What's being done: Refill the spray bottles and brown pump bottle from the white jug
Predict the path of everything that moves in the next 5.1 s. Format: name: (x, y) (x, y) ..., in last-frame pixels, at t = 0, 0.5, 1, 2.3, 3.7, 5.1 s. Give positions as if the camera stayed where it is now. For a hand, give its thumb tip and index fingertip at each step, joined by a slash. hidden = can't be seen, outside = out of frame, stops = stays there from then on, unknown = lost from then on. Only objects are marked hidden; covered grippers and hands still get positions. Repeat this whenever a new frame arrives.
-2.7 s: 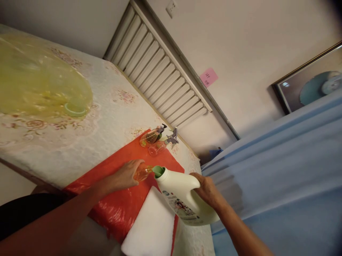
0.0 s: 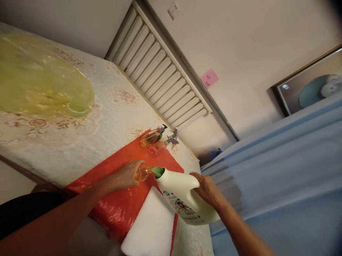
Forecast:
white jug with green spout: (184, 198) (184, 198) (184, 198) (185, 197) (160, 156) (152, 155)
yellow spray bottle: (142, 174) (141, 174) (141, 173) hidden (149, 204) (148, 194)
right hand: (194, 185)/(188, 182) (194, 184)/(188, 182) (194, 185)/(187, 182) (194, 184)/(188, 182) (173, 162)/(173, 155) (172, 175)/(173, 178)

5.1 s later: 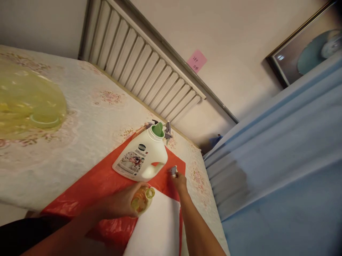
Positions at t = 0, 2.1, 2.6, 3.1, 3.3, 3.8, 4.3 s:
grey spray head with pale nozzle: (173, 171) (159, 190) stops
right hand: (171, 172)/(172, 175) (149, 200)/(151, 197) (148, 197)/(153, 195) (148, 200)/(149, 191) stops

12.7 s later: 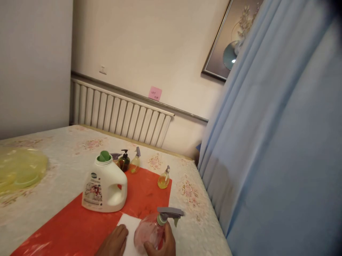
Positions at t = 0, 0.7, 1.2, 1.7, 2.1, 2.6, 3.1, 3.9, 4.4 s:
pink spray bottle: (148, 234) (126, 249) (115, 255) outside outside outside outside outside outside
grey spray head with green collar: (169, 214) (157, 218) (151, 226) (159, 233) (152, 233) (157, 234) (158, 235) (156, 238) (155, 238)
left hand: (124, 239)/(128, 234) (112, 235)/(131, 237) (102, 242)/(120, 237) outside/(117, 241) (106, 252)/outside outside/(120, 255) outside/(117, 245) outside/(115, 255) outside/(115, 248)
right hand: (149, 239)/(158, 221) (128, 255)/(140, 227) (132, 242)/(137, 226) (151, 226)/(141, 231) (137, 234)/(132, 238) (144, 232)/(137, 238) (145, 233)/(138, 240) (142, 236)/(139, 241) (141, 237)/(138, 241)

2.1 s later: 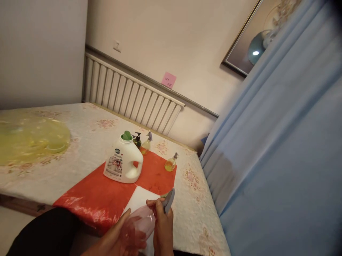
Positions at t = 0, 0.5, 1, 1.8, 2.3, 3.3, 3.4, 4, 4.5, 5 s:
grey spray head with green collar: (169, 201) (174, 201) (175, 202) (173, 204) (172, 204) (171, 205) (171, 205) (169, 208) stops
left hand: (132, 209)/(145, 219) (131, 212)/(142, 213) (129, 221)/(139, 205) (128, 218)/(136, 213) (126, 215)/(135, 208) (127, 219)/(136, 211) (126, 223)/(135, 210) (128, 218)/(135, 217) stops
right hand: (158, 200)/(153, 202) (164, 199)/(158, 202) (165, 200)/(158, 204) (162, 201)/(158, 205) (161, 202)/(157, 205) (161, 203)/(156, 206) (161, 204)/(156, 205) (159, 205)/(154, 207) stops

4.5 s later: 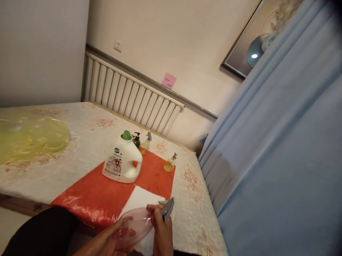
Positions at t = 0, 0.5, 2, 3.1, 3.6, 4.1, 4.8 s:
pink spray bottle: (134, 227) (134, 227) (133, 226) (133, 227) (133, 228) (133, 226) (120, 194)
grey spray head with green collar: (167, 208) (167, 209) (166, 210) (166, 211) (166, 209) (165, 209) (136, 175)
right hand: (157, 205)/(152, 207) (157, 206)/(153, 208) (156, 208)/(153, 208) (154, 213)/(160, 205) (154, 214)/(159, 206) (154, 214)/(157, 206) (128, 183)/(130, 179)

